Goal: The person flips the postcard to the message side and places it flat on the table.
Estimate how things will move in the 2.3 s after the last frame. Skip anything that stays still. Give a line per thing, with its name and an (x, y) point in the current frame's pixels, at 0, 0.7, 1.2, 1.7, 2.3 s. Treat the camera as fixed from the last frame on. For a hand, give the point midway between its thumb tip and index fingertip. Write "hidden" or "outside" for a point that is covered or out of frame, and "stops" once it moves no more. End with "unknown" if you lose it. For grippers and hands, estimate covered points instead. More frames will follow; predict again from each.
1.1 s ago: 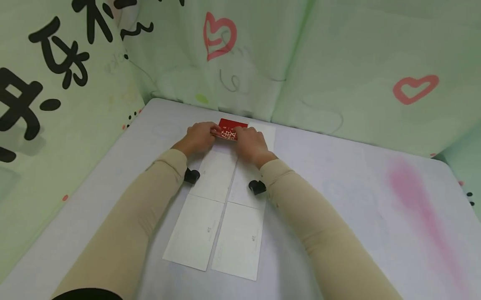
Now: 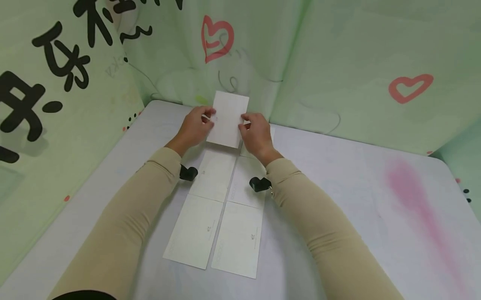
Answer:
postcard with red front and white back: (227, 119) (230, 131) (230, 134) stops
left hand: (221, 118) (225, 134) (225, 136) (224, 137) (229, 126)
right hand: (247, 121) (244, 140) (243, 144) (240, 144) (246, 143)

